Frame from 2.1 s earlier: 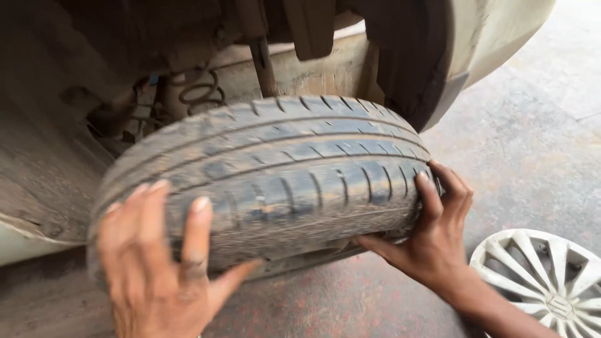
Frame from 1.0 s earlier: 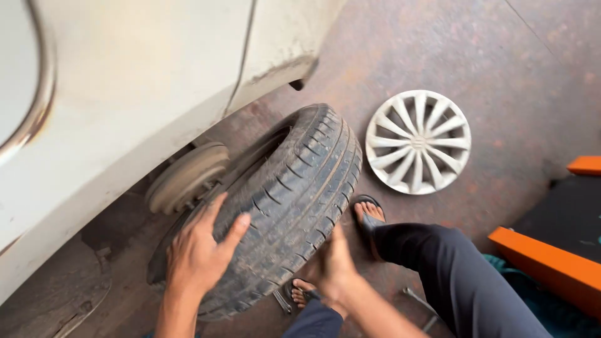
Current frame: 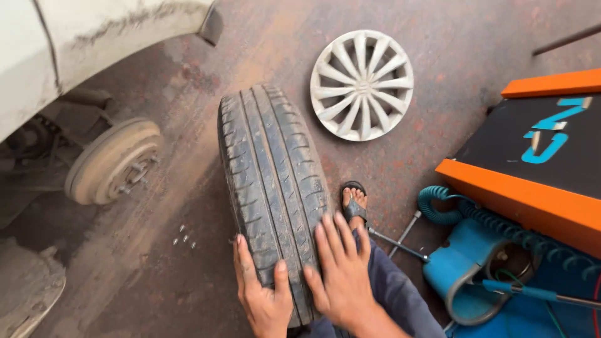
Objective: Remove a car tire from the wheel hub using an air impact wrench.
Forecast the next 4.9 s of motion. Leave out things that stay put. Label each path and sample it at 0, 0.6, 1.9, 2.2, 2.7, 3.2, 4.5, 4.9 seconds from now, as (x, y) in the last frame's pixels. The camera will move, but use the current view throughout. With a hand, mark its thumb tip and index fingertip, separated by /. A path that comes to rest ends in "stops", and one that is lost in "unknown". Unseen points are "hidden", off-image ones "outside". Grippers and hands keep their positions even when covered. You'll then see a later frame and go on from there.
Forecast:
dusty black tire on steel rim: (275, 192) (291, 197) (313, 223) (286, 240) (260, 254) (196, 317) (215, 222) (195, 229)
left hand: (280, 259)/(239, 238) (292, 251)/(253, 227) (293, 284)/(264, 258) (268, 326)/(246, 305) (190, 281)/(175, 271) outside (212, 272)/(178, 257) (219, 270)/(182, 261)
right hand: (306, 268)/(321, 226) (316, 276)/(337, 230) (338, 270)/(355, 227) (282, 236)/(286, 187) (296, 188)/(309, 148) (266, 310)/(250, 272) (291, 249)/(294, 215) (221, 235)/(215, 182)

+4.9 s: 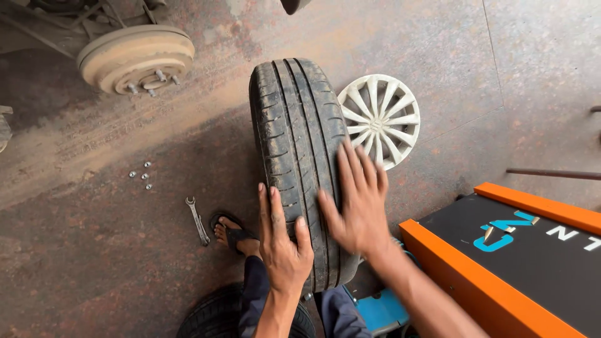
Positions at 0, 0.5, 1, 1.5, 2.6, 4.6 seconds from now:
dusty black tire on steel rim: (302, 169) (312, 171) (322, 174) (329, 170) (349, 187) (394, 165)
white spoked plastic hubcap: (375, 124) (375, 124) (375, 124) (375, 124) (375, 124) (472, 247)
left hand: (299, 215)/(271, 186) (303, 210)/(275, 179) (309, 115)/(288, 86) (337, 245)/(310, 209) (344, 273)/(313, 228) (376, 192)/(363, 145)
right hand: (323, 190)/(347, 145) (333, 218)/(356, 167) (349, 227)/(373, 190) (359, 219)/(381, 184) (352, 265)/(384, 239) (462, 262)/(467, 254)

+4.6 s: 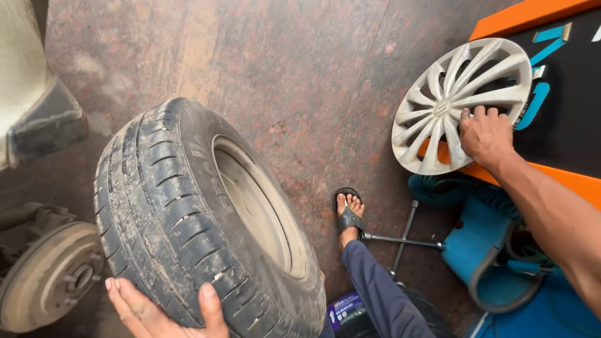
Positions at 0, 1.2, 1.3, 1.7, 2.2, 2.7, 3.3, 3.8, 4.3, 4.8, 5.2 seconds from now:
dusty black tire on steel rim: (208, 223) (202, 218) (208, 226) (264, 284) (280, 298) (292, 277) (269, 266) (311, 243) (269, 251) (327, 230) (347, 208)
white spoked plastic hubcap: (455, 108) (432, 191) stops
left hand: (205, 288)/(117, 288) (120, 258)/(85, 243) (148, 264)/(103, 249) (258, 319)/(200, 299) outside outside outside outside outside (344, 271)/(325, 228) (320, 285)/(302, 252)
right hand: (467, 125)/(466, 110) (337, 243)/(333, 229) (322, 263)/(317, 239) (291, 328)/(304, 284) (407, 305)/(396, 263) (439, 302)/(403, 260) (410, 263)/(374, 242) (436, 262)/(410, 247) (388, 275)/(369, 250) (388, 217)/(405, 179) (367, 224)/(403, 177)

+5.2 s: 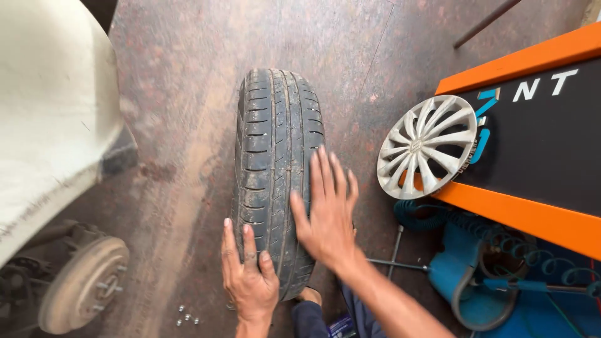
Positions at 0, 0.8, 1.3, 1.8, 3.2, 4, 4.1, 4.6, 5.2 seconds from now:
dusty black tire on steel rim: (279, 183) (269, 191) (221, 104) (162, 74) outside outside outside outside outside
left hand: (265, 248)/(248, 222) (267, 176)/(237, 148) (248, 210)/(214, 182) (145, 49)/(110, 37) outside outside outside outside outside
right hand: (295, 194)/(319, 154) (295, 179)/(309, 145) (259, 194)/(266, 151) (187, 61)/(196, 34) outside outside outside outside outside

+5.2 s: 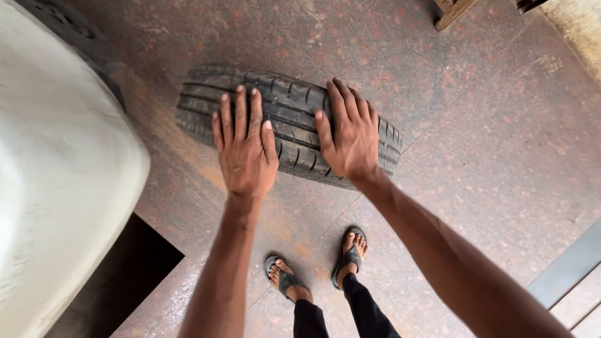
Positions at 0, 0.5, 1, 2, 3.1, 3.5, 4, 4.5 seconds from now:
dusty black tire on steel rim: (289, 124) (287, 124) (279, 123) (279, 122) (309, 72) (303, 69) (305, 67) (314, 49)
left hand: (259, 122)/(240, 93) (274, 123)/(256, 91) (265, 120)/(243, 90) (268, 115)/(245, 85) (296, 80)/(259, 71) (292, 81)/(260, 69) (279, 60)/(250, 48) (339, 106)/(296, 102)
right hand: (323, 112)/(329, 92) (279, 147)/(286, 108) (332, 108)/(351, 71) (328, 160)/(350, 118) (366, 134)/(382, 97) (293, 34)/outside (344, 115)/(363, 61) (364, 112)/(382, 59)

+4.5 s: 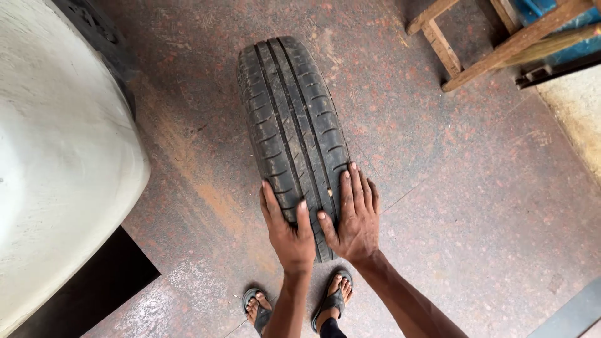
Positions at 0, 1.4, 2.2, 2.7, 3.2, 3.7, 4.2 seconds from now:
dusty black tire on steel rim: (296, 143) (261, 177) (277, 165) (251, 144) (267, 152) (288, 122) (282, 151)
left hand: (301, 199)/(266, 180) (318, 260)/(285, 260) (288, 212)/(264, 214) (278, 187)/(240, 180) (249, 148)/(226, 151) (264, 110)/(240, 126) (344, 179)/(323, 194)
right hand: (320, 211)/(348, 172) (320, 233)/(326, 190) (319, 225)/(328, 193) (311, 214)/(314, 178) (338, 234)/(338, 197) (357, 192)/(367, 152) (279, 139)/(275, 109)

